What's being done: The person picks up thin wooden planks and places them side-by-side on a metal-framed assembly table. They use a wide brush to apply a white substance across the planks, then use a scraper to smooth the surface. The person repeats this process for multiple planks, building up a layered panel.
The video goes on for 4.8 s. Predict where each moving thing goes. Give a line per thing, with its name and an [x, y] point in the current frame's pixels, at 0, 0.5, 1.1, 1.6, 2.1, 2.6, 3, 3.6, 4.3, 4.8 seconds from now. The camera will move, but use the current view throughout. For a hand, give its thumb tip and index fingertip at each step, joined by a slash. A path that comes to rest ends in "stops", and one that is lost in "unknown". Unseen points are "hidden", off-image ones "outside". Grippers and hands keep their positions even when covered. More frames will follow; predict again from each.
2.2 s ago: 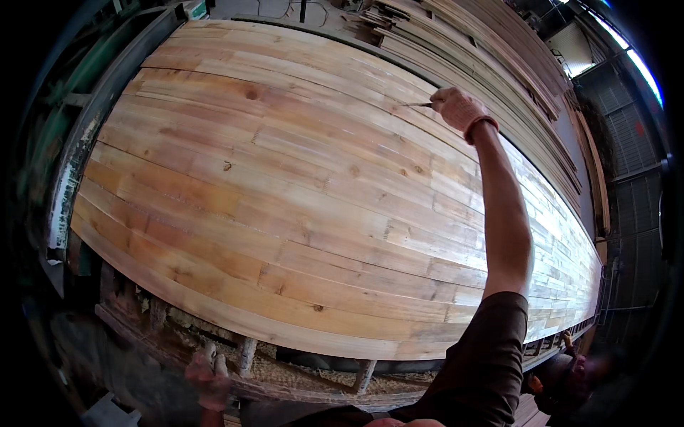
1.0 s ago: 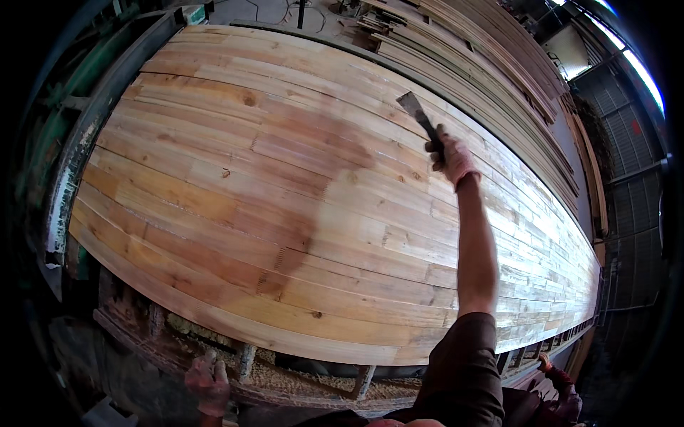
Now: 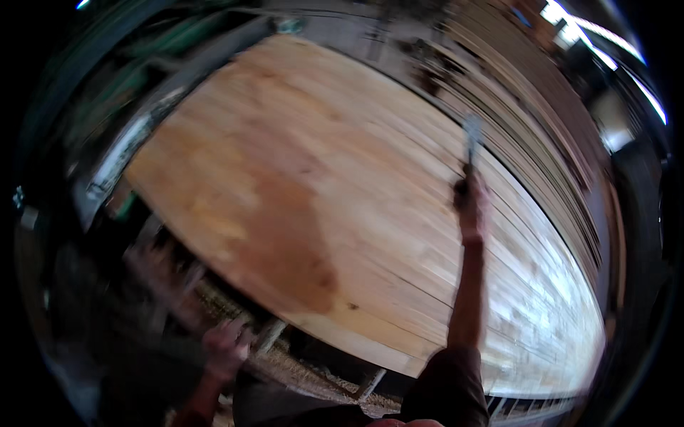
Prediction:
metal scraper with black handle: [470, 157] [236, 275] [158, 311] [174, 311] [158, 309] [134, 286] hidden hidden hidden hidden
left hand: [247, 334]/[246, 326] [248, 337]/[244, 331] [204, 328]/[212, 327] [202, 311]/[212, 316] [179, 326]/[195, 327] [141, 299]/[143, 303] [161, 301]/[159, 300] [130, 286]/[139, 276] outside unknown
right hand: [472, 168]/[458, 168] [254, 298]/[251, 284] [169, 319]/[169, 311] [183, 320]/[181, 311] [166, 322]/[164, 305] [146, 303]/[140, 287] [167, 300]/[157, 284] [166, 336]/[167, 329] outside outside

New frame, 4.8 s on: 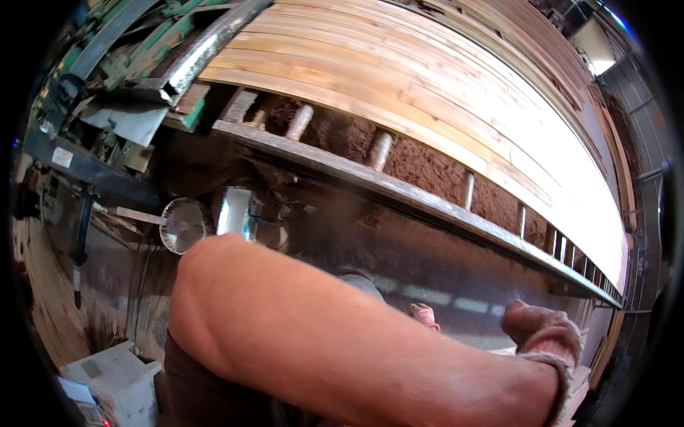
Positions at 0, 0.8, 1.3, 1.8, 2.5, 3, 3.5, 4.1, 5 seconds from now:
left hand: [473, 406]/[488, 386] [278, 269]/[276, 278] [341, 246]/[337, 247] [396, 244]/[388, 246] [465, 284]/[458, 283] [507, 282]/[502, 287] [513, 288]/[505, 291] [531, 328]/[531, 333] [496, 331]/[497, 330]
right hand: [409, 304]/[407, 306] [401, 314]/[399, 316] [435, 302]/[429, 303] [447, 343]/[444, 344] [509, 343]/[505, 342] [510, 351]/[509, 351] [550, 314]/[549, 315] [550, 297]/[547, 295] [546, 281]/[540, 279]

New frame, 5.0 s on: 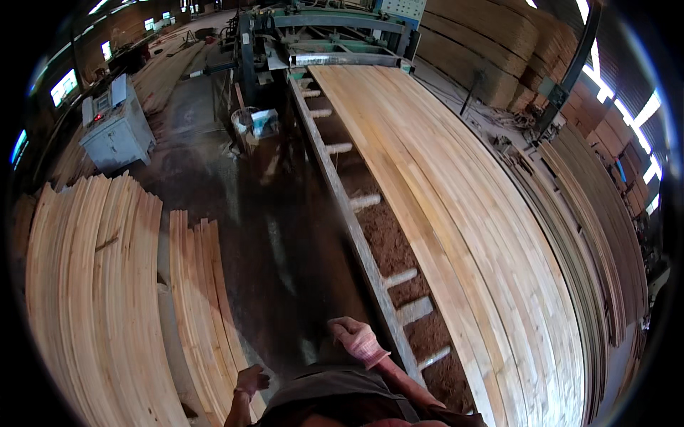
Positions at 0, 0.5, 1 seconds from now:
left hand: [258, 368]/[262, 372] [230, 339]/[240, 347] [205, 155]/[205, 159]
right hand: [332, 327]/[331, 323] [280, 221]/[272, 233] [207, 139]/[201, 159]

